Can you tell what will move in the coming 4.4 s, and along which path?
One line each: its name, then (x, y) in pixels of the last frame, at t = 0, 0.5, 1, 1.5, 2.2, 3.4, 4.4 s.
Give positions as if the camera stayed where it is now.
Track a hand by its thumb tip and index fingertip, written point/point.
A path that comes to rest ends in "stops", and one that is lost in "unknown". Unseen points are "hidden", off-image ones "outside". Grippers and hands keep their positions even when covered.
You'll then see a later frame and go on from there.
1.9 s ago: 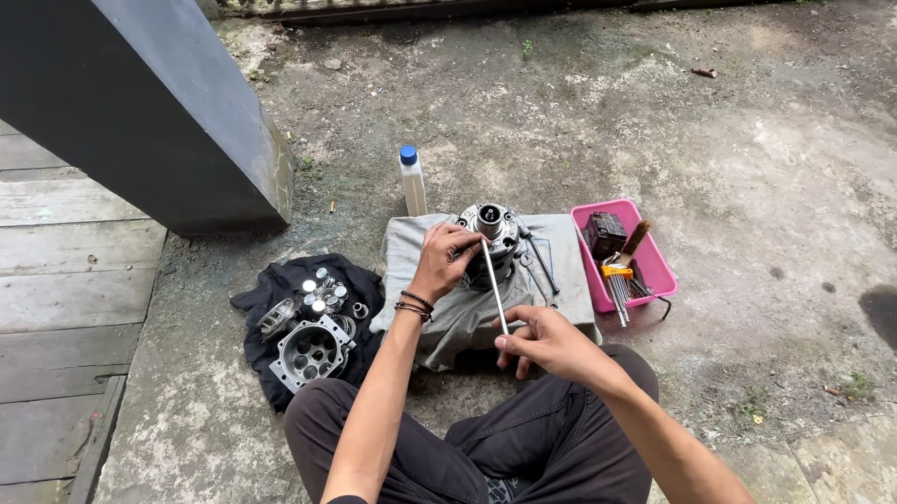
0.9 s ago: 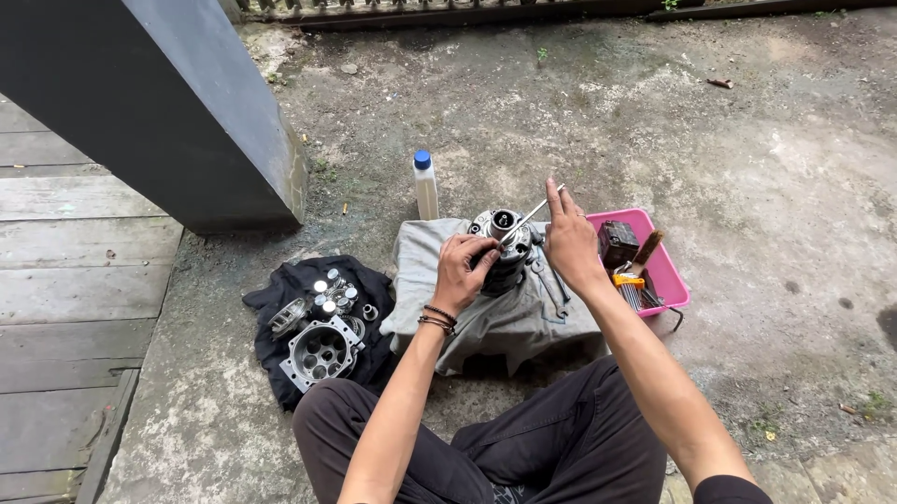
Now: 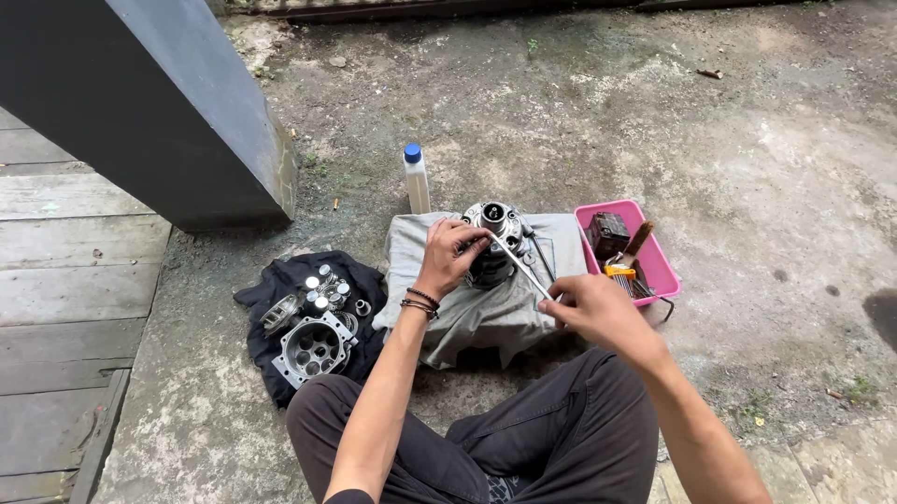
long silver wrench: (521, 267) (501, 286) (532, 241) (519, 203) (532, 246) (531, 216) (531, 246)
right hand: (546, 310)/(548, 305) (507, 335)/(501, 323) (579, 257)/(569, 248) (540, 218)/(536, 170) (562, 271)/(563, 271) (568, 234)/(560, 182) (559, 267)/(562, 271)

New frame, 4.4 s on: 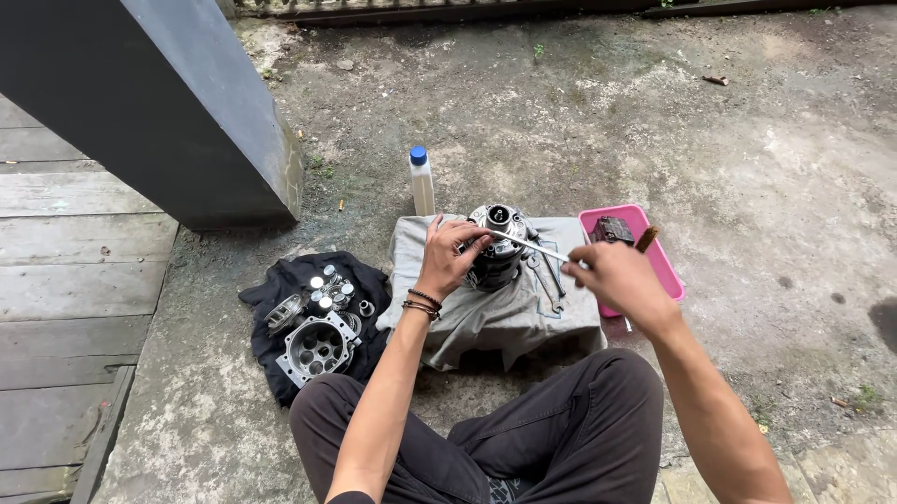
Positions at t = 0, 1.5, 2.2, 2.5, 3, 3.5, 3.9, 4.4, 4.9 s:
long silver wrench: (538, 248) (523, 206) (536, 248) (521, 265) (506, 280) (536, 224) (525, 204) (542, 220) (518, 265)
right hand: (565, 269)/(568, 274) (540, 211)/(538, 175) (563, 274)/(566, 275) (549, 305)/(544, 315) (518, 325)/(512, 328) (574, 229)/(568, 212) (541, 203)/(541, 177) (568, 227)/(580, 225) (536, 301)/(542, 305)

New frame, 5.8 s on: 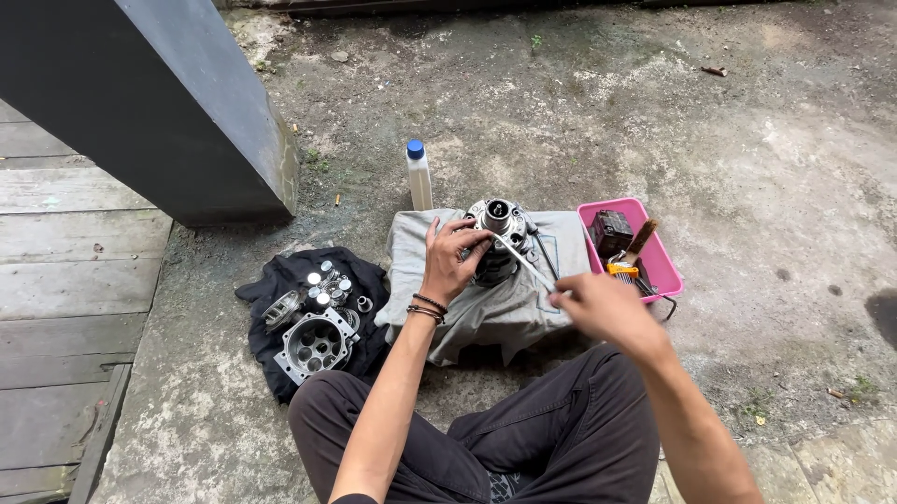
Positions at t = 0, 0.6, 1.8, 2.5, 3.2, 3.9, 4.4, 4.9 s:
long silver wrench: (527, 265) (524, 203) (541, 235) (518, 276) (517, 278) (527, 202) (532, 194) (529, 266)
right hand: (557, 303)/(555, 300) (546, 211)/(543, 163) (572, 249)/(577, 248) (538, 321)/(539, 329) (536, 330)/(544, 340) (541, 201)/(546, 170) (548, 187)/(551, 161) (558, 310)/(562, 322)

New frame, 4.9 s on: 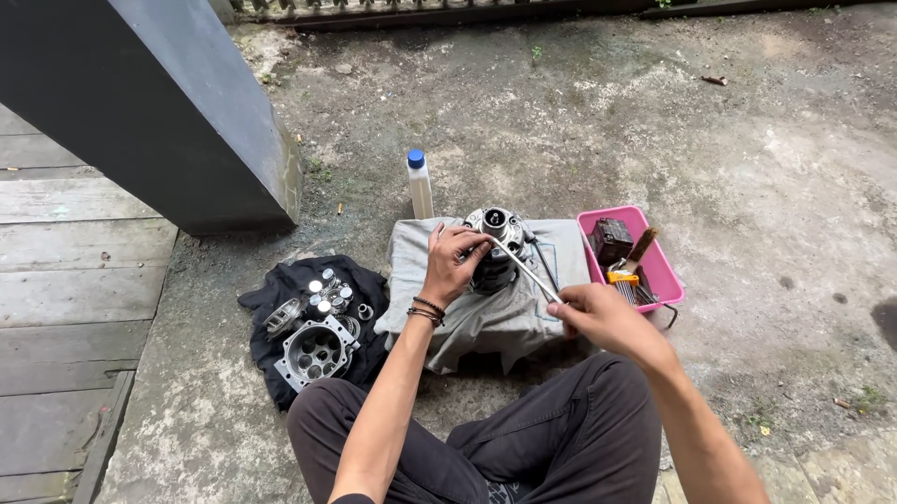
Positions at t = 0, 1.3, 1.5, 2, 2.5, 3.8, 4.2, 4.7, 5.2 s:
long silver wrench: (527, 270) (523, 209) (522, 205) (536, 240) (509, 280) (501, 295) (538, 252) (522, 207) (529, 201)
right hand: (556, 313)/(560, 325) (547, 213)/(545, 171) (536, 198)/(541, 176) (563, 255)/(569, 263) (524, 321)/(535, 345) (500, 316)/(499, 336) (572, 268)/(568, 265) (540, 211)/(536, 169) (543, 200)/(545, 170)

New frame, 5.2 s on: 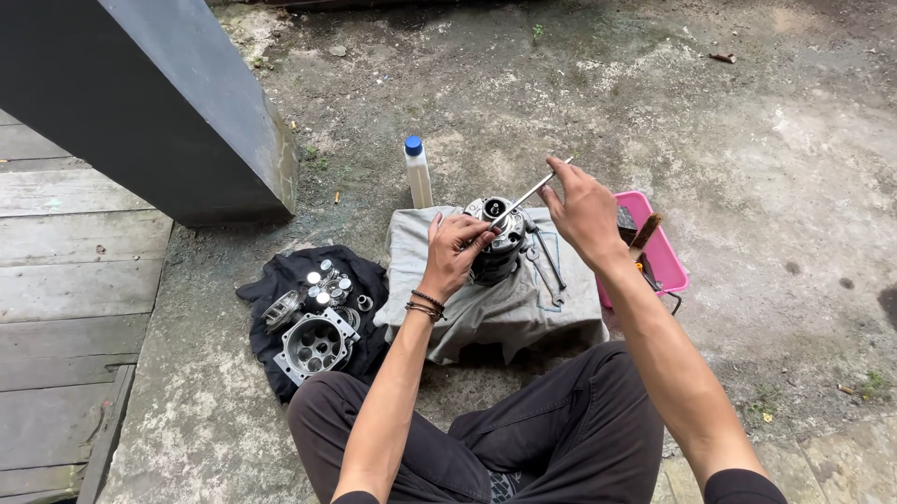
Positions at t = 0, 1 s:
long silver wrench: (533, 190) (475, 312)
left hand: (491, 233)/(496, 224) (443, 281)/(435, 311)
right hand: (547, 189)/(548, 159) (514, 323)/(518, 324)

